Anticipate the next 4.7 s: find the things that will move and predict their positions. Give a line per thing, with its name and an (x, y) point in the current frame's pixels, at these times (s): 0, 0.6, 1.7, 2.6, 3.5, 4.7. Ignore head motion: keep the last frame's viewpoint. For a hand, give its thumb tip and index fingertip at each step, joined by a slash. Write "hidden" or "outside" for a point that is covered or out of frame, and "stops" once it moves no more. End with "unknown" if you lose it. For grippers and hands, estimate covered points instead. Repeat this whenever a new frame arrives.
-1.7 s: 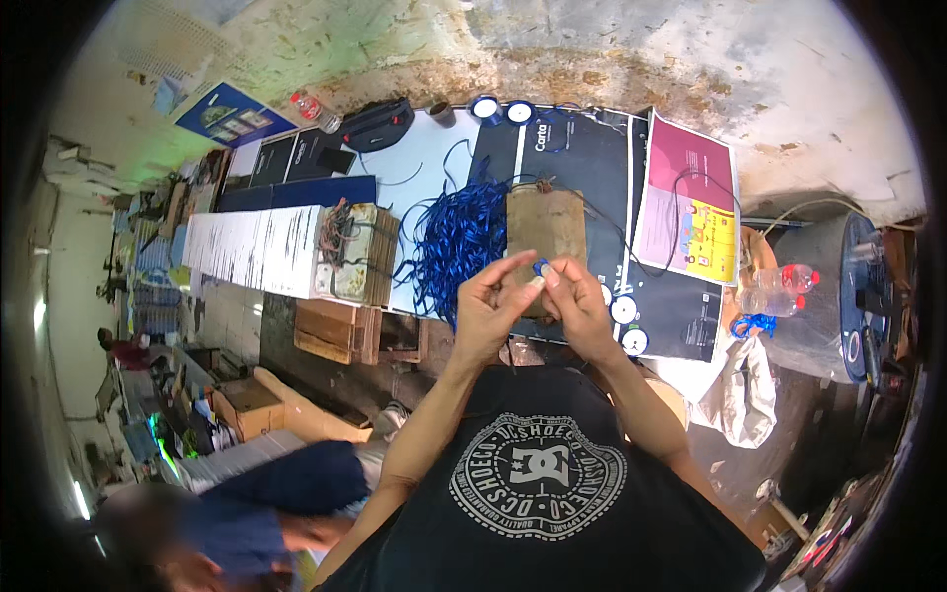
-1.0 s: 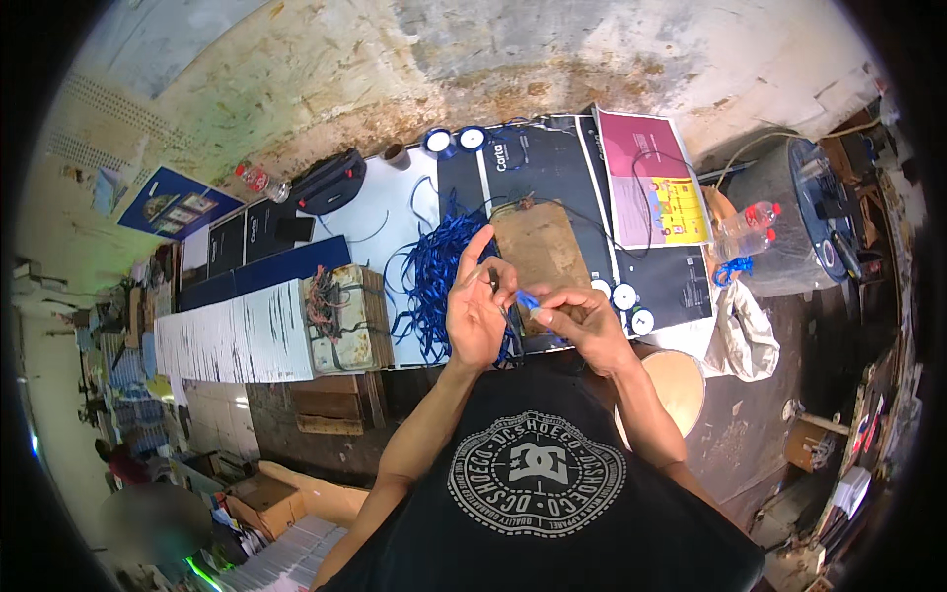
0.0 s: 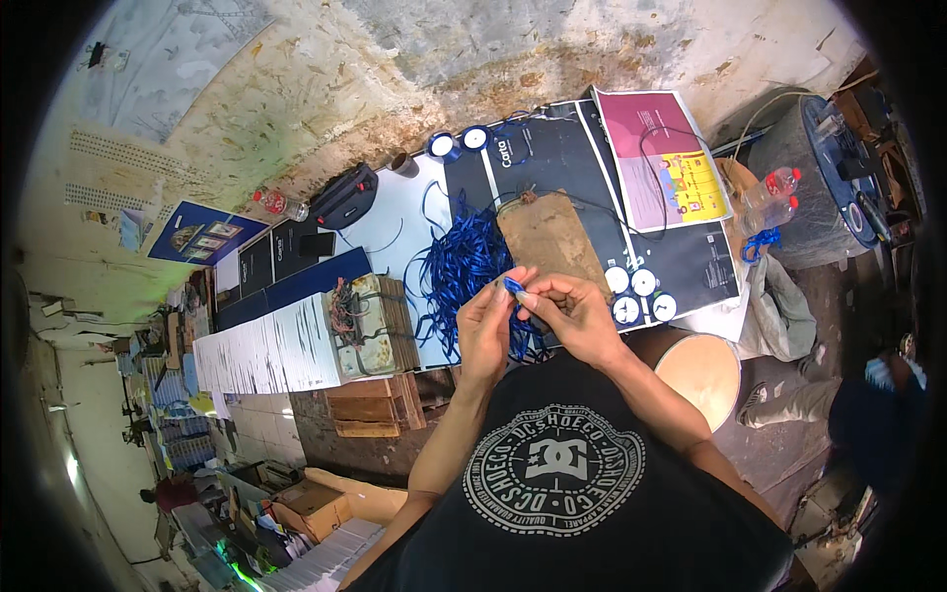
bunch of blue ribbon strands: (513, 287) (518, 298) (470, 280) (532, 262) (534, 212) (554, 271)
left hand: (505, 287)/(520, 269) (509, 281)/(525, 276) (355, 290)/(366, 284) (515, 265)/(516, 280) (521, 215)/(520, 230) (538, 274)/(538, 287)
right hand: (528, 302)/(521, 303) (527, 302)/(521, 301) (573, 271)/(590, 285) (548, 256)/(558, 267) (551, 201)/(557, 210) (574, 267)/(578, 272)

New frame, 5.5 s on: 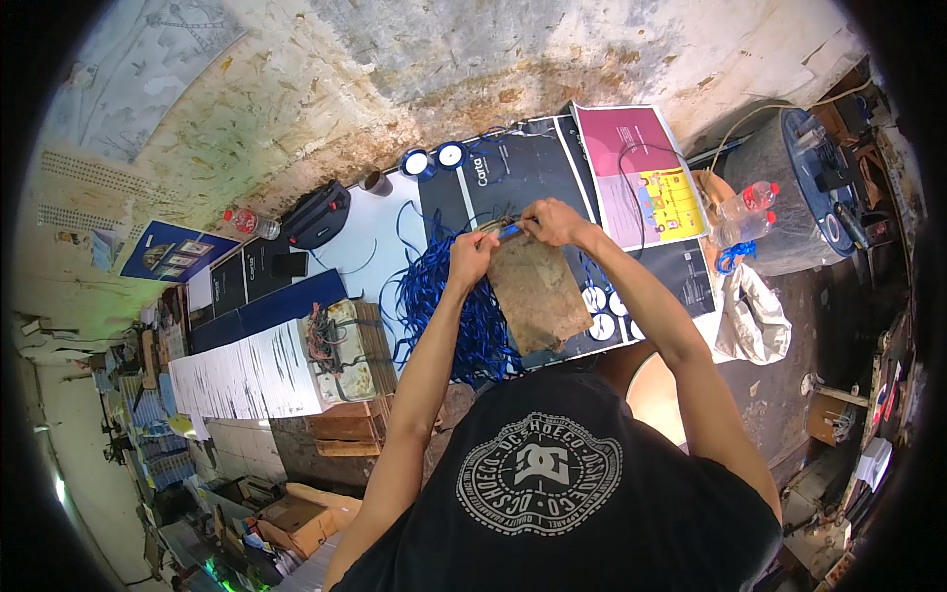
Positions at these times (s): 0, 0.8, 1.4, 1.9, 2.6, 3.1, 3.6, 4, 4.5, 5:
bunch of blue ribbon strands: (509, 231) (525, 269) (550, 334) (514, 248) (510, 233) (523, 264) (563, 318) (646, 285) (664, 295) (668, 284)
left hand: (494, 235)/(493, 241) (509, 273)/(509, 278) (535, 335)/(535, 347) (500, 248)/(499, 261) (495, 236)/(495, 242) (510, 263)/(508, 269) (522, 327)/(521, 338) (408, 340)/(436, 350) (390, 244)/(395, 254) (219, 242)/(234, 231)
right hand: (524, 223)/(531, 226) (537, 260)/(543, 263) (569, 329)/(569, 331) (531, 242)/(533, 239) (524, 225)/(526, 222) (540, 258)/(541, 259) (569, 314)/(570, 313) (653, 286)/(651, 297) (670, 298)/(663, 313) (674, 288)/(664, 300)

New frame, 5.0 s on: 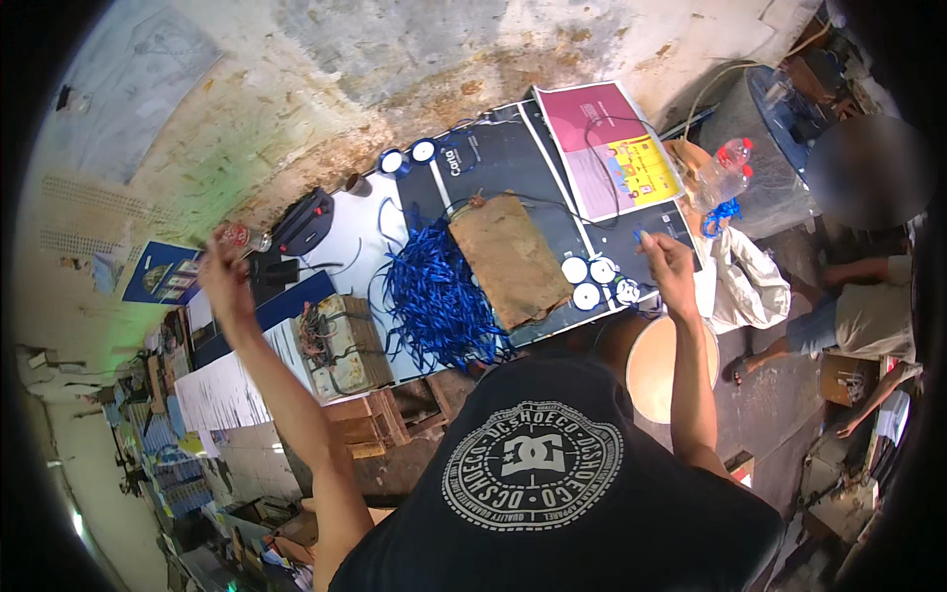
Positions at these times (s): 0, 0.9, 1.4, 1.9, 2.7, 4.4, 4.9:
bunch of blue ribbon strands: (639, 237) (513, 287) (522, 289) (484, 295) (478, 276) (435, 284) (430, 320)
small metal blade: hidden hidden (451, 288) (434, 268) hidden hidden hidden
left hand: (211, 237)/(225, 228) (525, 293)/(526, 277) (494, 271)/(499, 284) (441, 276)/(473, 253) (467, 279)/(486, 261) (345, 294)/(357, 268) (343, 345)/(352, 324)
right hand: (646, 239)/(639, 255) (529, 292)/(521, 305) (518, 291)/(517, 274) (510, 298)/(502, 294) (496, 285)/(491, 288) (542, 287)/(552, 284) (546, 291)/(563, 295)

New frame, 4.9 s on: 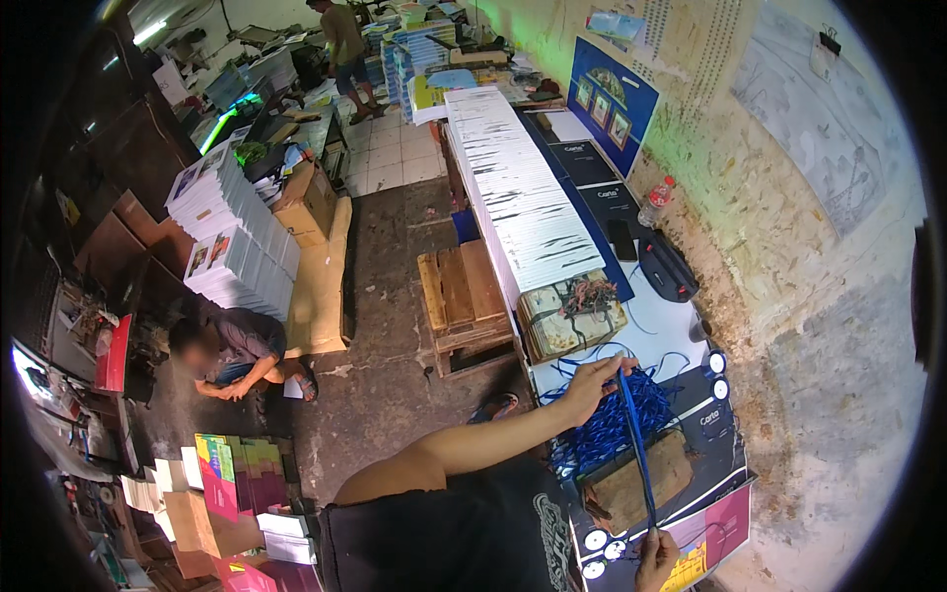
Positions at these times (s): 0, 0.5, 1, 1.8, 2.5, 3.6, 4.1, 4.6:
bunch of blue ribbon strands: (639, 444) (612, 474) (625, 519) (675, 463) (676, 460) (619, 490) (640, 487) (676, 461)
left hand: (617, 355)/(632, 364) (566, 372)/(578, 381) (633, 515)/(635, 511) (672, 453)/(657, 452) (671, 450)/(658, 450) (614, 478)/(601, 481) (636, 475)/(620, 475) (675, 450)/(663, 454)
right hand: (653, 532)/(644, 542) (633, 525)/(628, 531) (634, 513)/(631, 514) (682, 477)/(676, 480) (684, 473)/(678, 476) (628, 502)/(622, 506) (648, 505)/(643, 505) (684, 473)/(680, 476)

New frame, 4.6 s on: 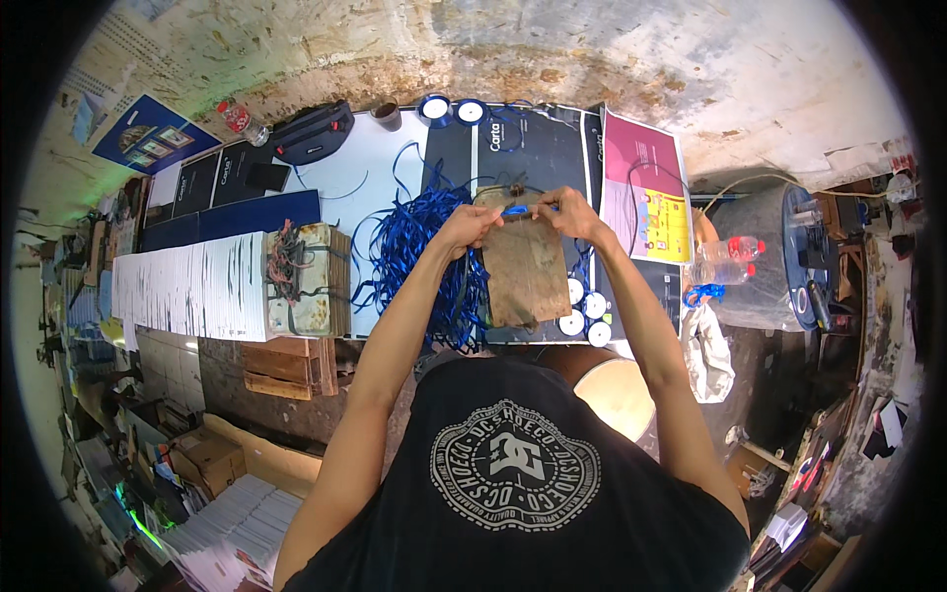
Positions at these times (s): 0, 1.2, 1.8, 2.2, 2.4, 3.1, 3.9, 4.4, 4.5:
bunch of blue ribbon strands: (516, 212) (519, 263) (528, 317) (518, 235) (515, 210) (517, 207) (520, 253) (550, 296) (570, 300)
left hand: (501, 210)/(499, 226) (499, 263)/(505, 272) (511, 316)/(512, 327) (503, 234)/(499, 250) (501, 209)/(498, 226) (504, 207)/(499, 223) (507, 251)/(506, 265) (484, 292)/(485, 305) (465, 298)/(471, 312)
right hand: (537, 208)/(539, 211) (540, 261)/(539, 264) (550, 313)/(552, 318) (541, 233)/(543, 233) (536, 207)/(537, 209) (537, 202)/(538, 207) (543, 250)/(542, 257) (560, 297)/(561, 300) (579, 304)/(579, 309)

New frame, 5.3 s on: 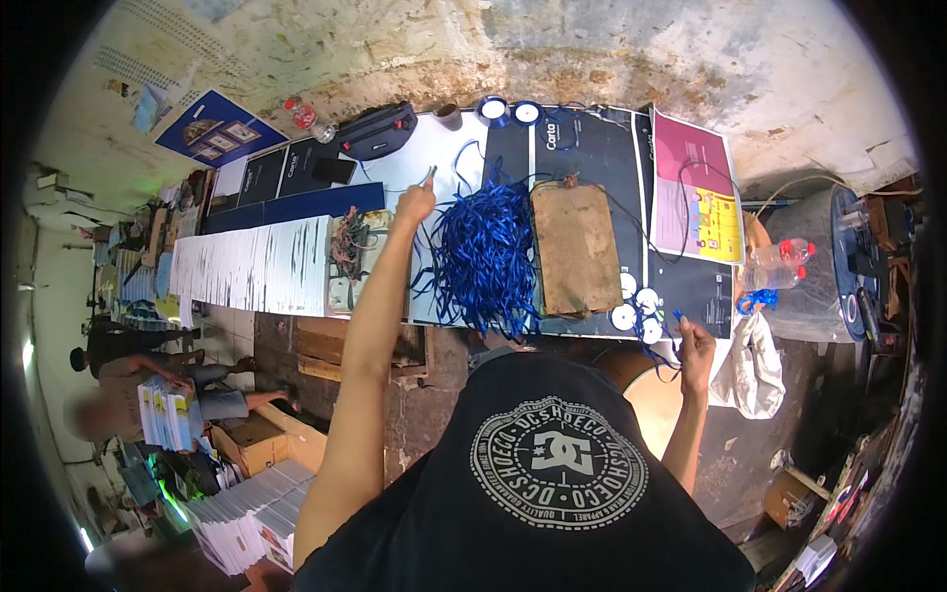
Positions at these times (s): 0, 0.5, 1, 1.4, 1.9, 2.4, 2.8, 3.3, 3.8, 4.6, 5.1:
bunch of blue ribbon strands: (679, 317) (674, 282) (581, 287) (591, 260) (572, 260) (550, 260) (511, 238) (522, 231) (524, 265) (537, 261) (554, 275)
small metal blade: (429, 175) (417, 173) (556, 268) hidden hidden hidden hidden hidden hidden hidden hidden
left hand: (431, 175)/(422, 195) (430, 173)/(444, 167) (540, 244)/(555, 236) (582, 274)/(589, 254) (577, 270)/(584, 253) (515, 221)/(530, 219) (416, 196)/(432, 186) (386, 203)/(396, 194) (407, 249)/(419, 247) (549, 264)/(549, 256) (545, 277)/(540, 290)
right hand: (684, 321)/(677, 331) (676, 288)/(665, 295) (594, 297)/(591, 296) (601, 273)/(590, 273) (585, 276)/(576, 274) (566, 288)/(557, 278) (595, 283)/(594, 295) (636, 262)/(634, 275) (614, 280)/(613, 288) (549, 283)/(547, 277) (561, 284)/(554, 281)

